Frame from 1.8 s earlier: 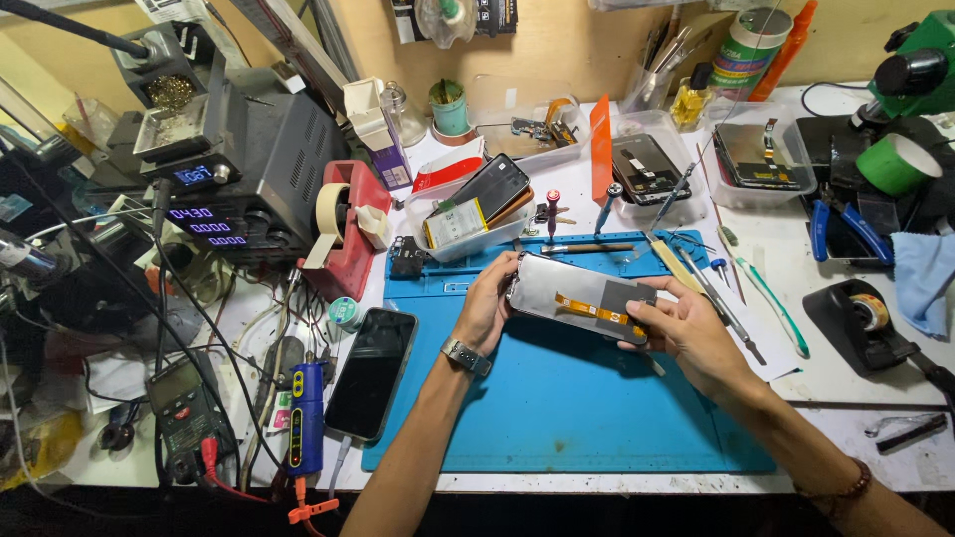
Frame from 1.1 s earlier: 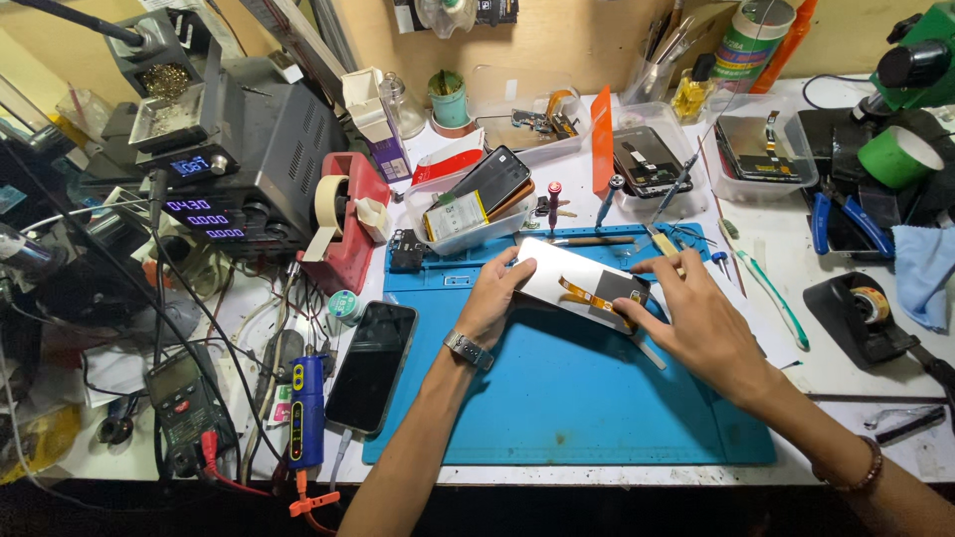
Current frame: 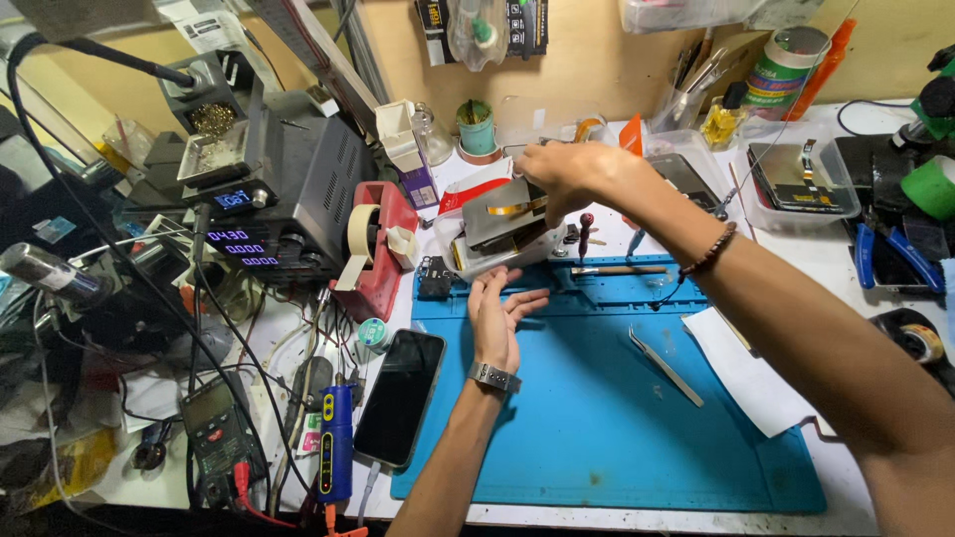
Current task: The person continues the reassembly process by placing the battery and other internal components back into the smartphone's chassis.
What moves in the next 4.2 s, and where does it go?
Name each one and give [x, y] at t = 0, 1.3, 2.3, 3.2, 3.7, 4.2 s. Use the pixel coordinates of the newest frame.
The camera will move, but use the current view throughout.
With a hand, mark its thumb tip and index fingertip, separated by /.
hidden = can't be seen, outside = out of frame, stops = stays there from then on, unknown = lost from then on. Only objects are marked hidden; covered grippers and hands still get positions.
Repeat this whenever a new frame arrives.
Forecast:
phone screen with narrow orange flex cable: [504, 218] [489, 201] stops
black phone chassis with orange ribbon: [510, 239] [495, 224] [495, 224] [495, 224] hidden hidden
clear plastic tub with battery and back cover: [564, 164] [564, 164] [550, 160] [577, 103] [574, 171] [577, 191]
phone screen with wide orange flex cable: hidden hidden hidden [563, 101] [566, 162] [570, 180]
small circuit board: [560, 149] [560, 149] [560, 149] [585, 89] [577, 144] [576, 159]
left hand: [504, 281]/[505, 276] [519, 285]/[486, 258] [537, 285]/[483, 251] [495, 273]/[451, 247] [470, 266]/[445, 228] [468, 252]/[445, 218]
right hand: [552, 235]/[526, 181] [630, 150]/[616, 143] [601, 192]/[586, 176] [646, 137]/[624, 116] [657, 168]/[635, 166] [661, 185]/[624, 183]

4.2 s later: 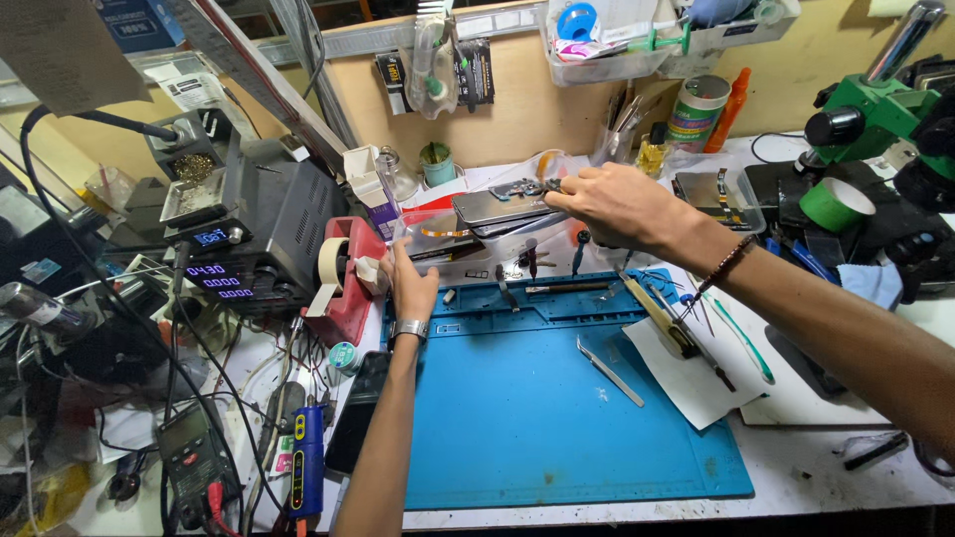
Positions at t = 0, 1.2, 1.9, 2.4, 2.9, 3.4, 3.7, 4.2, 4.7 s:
phone screen with narrow orange flex cable: [440, 234] [440, 234] [440, 234] [440, 234] [440, 234] [440, 234] [455, 223] [519, 199] [526, 177]
clear plastic tub with stacked phone parts: [445, 258] [445, 258] [445, 258] [445, 258] [445, 258] [461, 248] [458, 244] [522, 218] [529, 196]
clear plastic tub with battery and back cover: [510, 216] [573, 424] [573, 428] stops
phone screen with wide orange flex cable: [504, 207] [556, 434] [557, 429] stops
small circuit board: [518, 189] [562, 414] [560, 408] stops
translucent phone case: hidden hidden [540, 210] [561, 173] [613, 414] [698, 381] [713, 376] [705, 374] [701, 373]
orange card: hidden [564, 214] [564, 192] [565, 212] stops
left hand: [435, 276]/[413, 246] [549, 235]/[571, 219] [540, 193]/[544, 194] [515, 175]/[530, 166] [567, 377]/[596, 372] [455, 264]/[438, 221] [439, 284]/[417, 228] [497, 244]/[474, 208] [492, 214]/[480, 189]
right hand: [590, 209]/[560, 208] [616, 490]/[627, 487] unknown

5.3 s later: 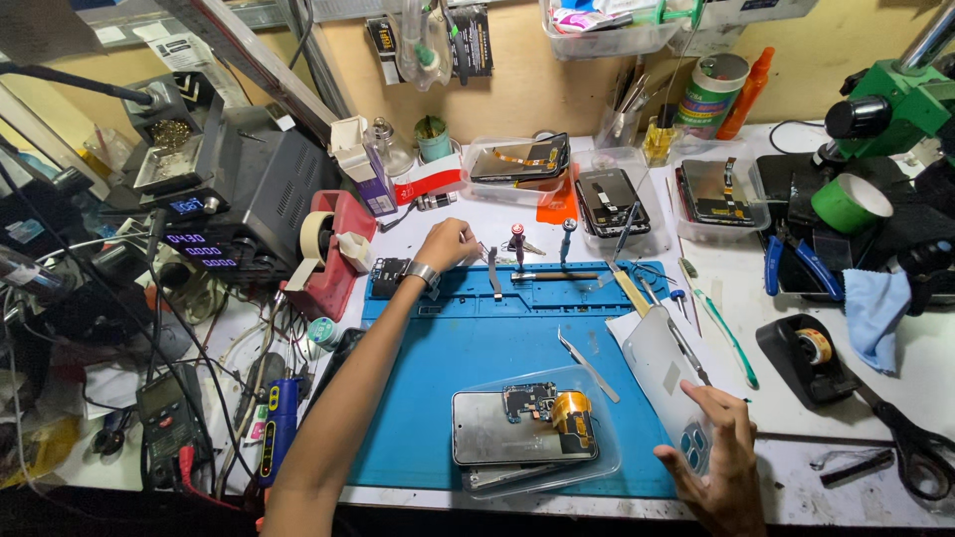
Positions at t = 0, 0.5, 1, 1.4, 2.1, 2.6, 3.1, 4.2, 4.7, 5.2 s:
clear plastic tub with battery and back cover: [537, 436] [537, 436] [537, 436] [537, 436] [531, 430] [481, 341] [469, 335] stops
phone screen with wide orange flex cable: [522, 427] [522, 427] [522, 427] [522, 427] [522, 427] [474, 335] [474, 336] [470, 332] [474, 323] [475, 321]
small circuit board: [530, 401] [530, 401] [530, 401] [530, 401] [530, 401] [485, 316] [476, 302] stops
translucent phone case: [668, 388] [662, 383] [665, 383] [659, 388] [646, 392] [646, 383] [703, 354] [557, 289] stops
left hand: [485, 258]/[475, 252] [463, 255]/[453, 261] [477, 269]/[468, 269] [466, 287]/[466, 289] [505, 396]/[504, 392] [472, 296]/[471, 301] [438, 272]/[443, 284] [429, 366]/[441, 305] [442, 348]/[445, 297] [446, 346]/[449, 295]
right hand: [660, 454]/[692, 394] [653, 454]/[685, 393] [654, 451]/[685, 394] [649, 454]/[684, 393] [636, 457]/[670, 391] [642, 444]/[669, 386] [687, 416]/[711, 366] [578, 326]/[564, 289] [567, 319]/[559, 290] [569, 330]/[566, 293]

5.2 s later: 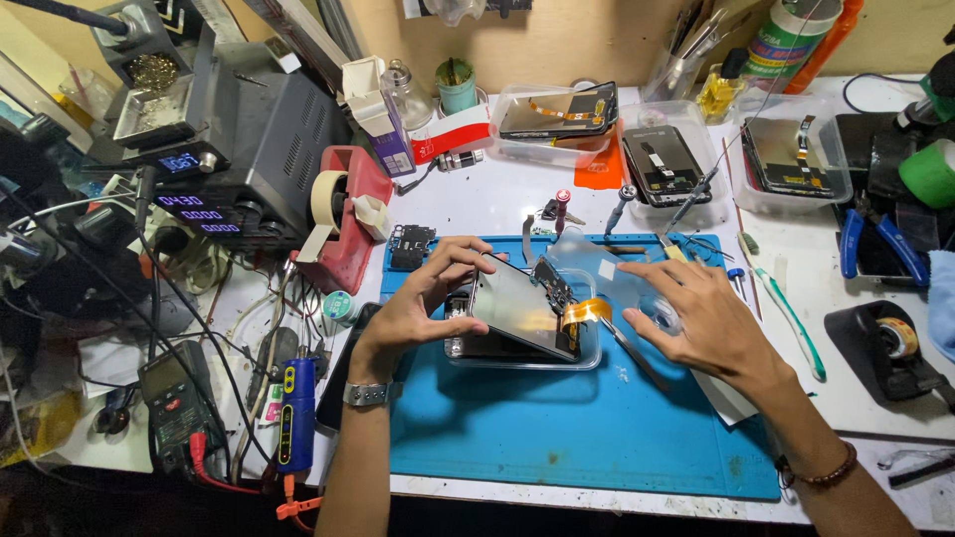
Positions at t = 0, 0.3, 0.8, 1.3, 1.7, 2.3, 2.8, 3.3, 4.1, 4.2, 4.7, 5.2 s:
phone screen with wide orange flex cable: [521, 309] [514, 309] [509, 305] [497, 301] [490, 298] [538, 287] [593, 281] [600, 261] [631, 258] [627, 253] [620, 258] [601, 258]
small circuit board: [549, 285] [542, 285] [547, 291] [574, 292] [574, 302] hidden hidden hidden [574, 286] stops
translucent phone case: [609, 276] [600, 266] [595, 247] [600, 254] [597, 255] [633, 280] [672, 293] [661, 278] [629, 266] [624, 265] [600, 256] [598, 242]
hollow phone midframe: hidden hidden hidden hidden hidden hidden hidden hidden [445, 205] [451, 205] [466, 226] [466, 231]
left hand: [489, 338]/[493, 279] [484, 335]/[489, 273] [477, 328]/[476, 260] [465, 318]/[463, 256] [450, 295]/[449, 246] [565, 258]/[549, 212] [667, 258]/[660, 208] [653, 303]/[618, 250] [415, 155]/[439, 165] [437, 175]/[449, 178] [441, 190]/[434, 193] [470, 207]/[480, 181]
right hand: [624, 319]/[617, 274] [563, 306]/[553, 262] [536, 332]/[526, 268] [594, 290]/[568, 267] [577, 290]/[566, 274] [543, 356]/[543, 273] [562, 346]/[607, 228] [576, 336]/[565, 293] [610, 295]/[623, 231] [608, 297]/[619, 230] [610, 302]/[608, 235] [600, 352]/[629, 219]

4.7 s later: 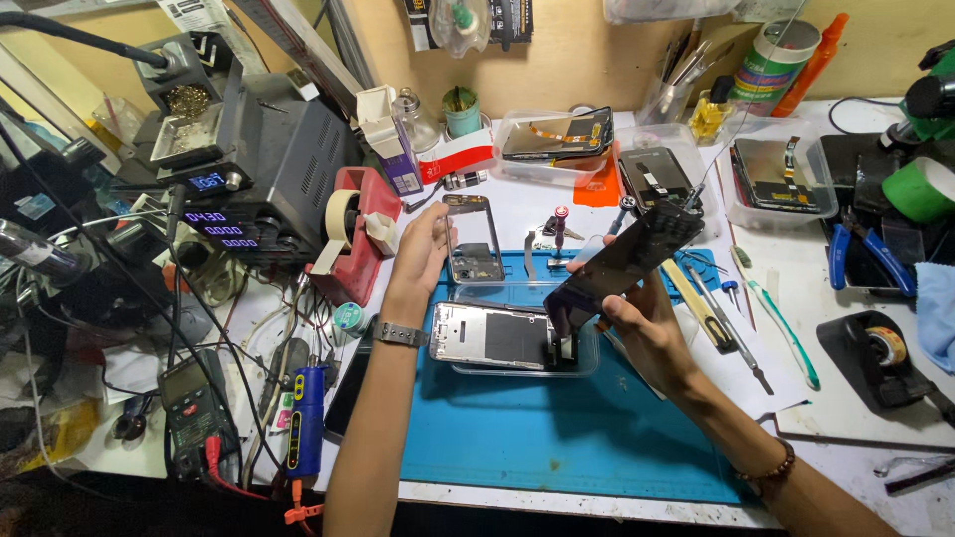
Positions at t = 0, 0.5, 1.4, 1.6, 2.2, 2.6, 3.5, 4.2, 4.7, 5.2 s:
phone screen with wide orange flex cable: [619, 268] [600, 267] [533, 333] [528, 343] [697, 251] [699, 268] [611, 310] [669, 292] [637, 290] [640, 295]
translucent phone case: [600, 265] [597, 252] [614, 274] [616, 276] [609, 285] [621, 281] [605, 283] [632, 301] [609, 280] [622, 284]
hollow phone midframe: [473, 240] [464, 241] [475, 232] [473, 234] [445, 238] [483, 220] [462, 226] [491, 232] stops
left hand: [449, 206]/[443, 209] [478, 221]/[487, 197] [476, 222]/[490, 211] [476, 224]/[491, 211] [471, 226]/[487, 218] [486, 228]/[498, 218] [476, 228]/[488, 221] [486, 237]/[491, 250] stops
right hand: [610, 308]/[608, 246] [601, 355]/[626, 230] [562, 375]/[549, 313] [554, 386]/[538, 326] [716, 300]/[700, 241] [729, 282]/[665, 272] [620, 374]/[618, 295] [678, 338]/[695, 277] [638, 338]/[654, 281] [640, 345]/[661, 288]

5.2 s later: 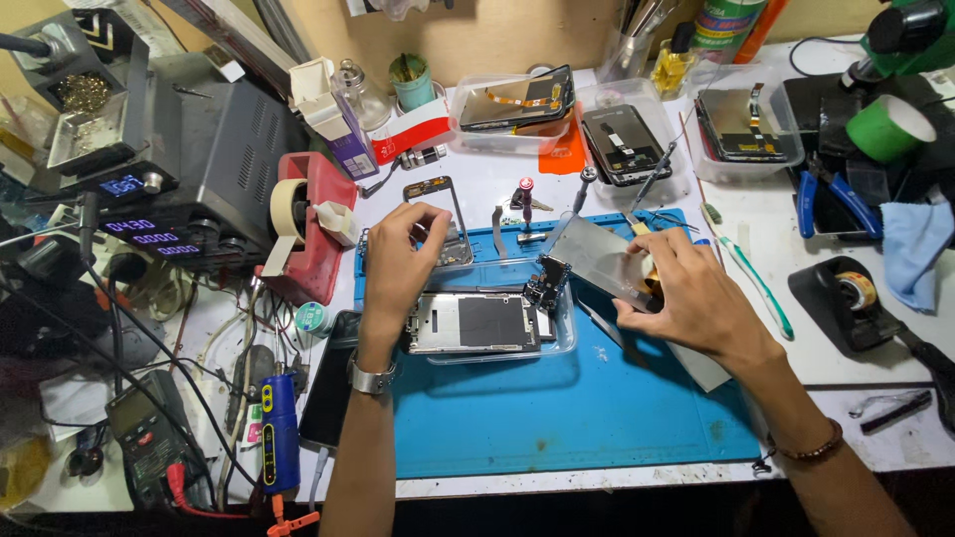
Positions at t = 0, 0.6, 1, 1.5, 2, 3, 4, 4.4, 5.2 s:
clear plastic tub with battery and back cover: [492, 318] [492, 318] [492, 318] [492, 318] [492, 318] [496, 319] [446, 267] [508, 303] [611, 298]
phone screen with wide orange flex cable: [609, 265] [738, 254] [687, 274] [650, 303] [646, 304] [654, 294] stops
small circuit board: [546, 283] [546, 283] [546, 283] [546, 283] [546, 283] [546, 283] [464, 298] [525, 333] [626, 327]
translucent phone case: [589, 257] [717, 268] [724, 257] [738, 280] stops
silver phone chassis with black panel: [473, 324] [473, 324] [487, 324] [477, 327] [463, 330] [445, 292] [319, 207] [405, 262] [442, 304]
left hand: [447, 218]/[454, 230] [476, 268]/[464, 278] [489, 303]/[480, 310] [480, 297]/[476, 306] [471, 293]/[461, 309] [437, 257]/[442, 266] [293, 205]/[294, 195] [376, 214]/[388, 218] [448, 267]/[441, 265]
right hand: [613, 317]/[630, 257] [725, 295]/[783, 267] [681, 320]/[727, 284] [643, 351]/[682, 305] [628, 352]/[670, 299] [544, 329]/[526, 274] [487, 258]/[495, 280] [548, 293]/[554, 313] [661, 296]/[656, 310]

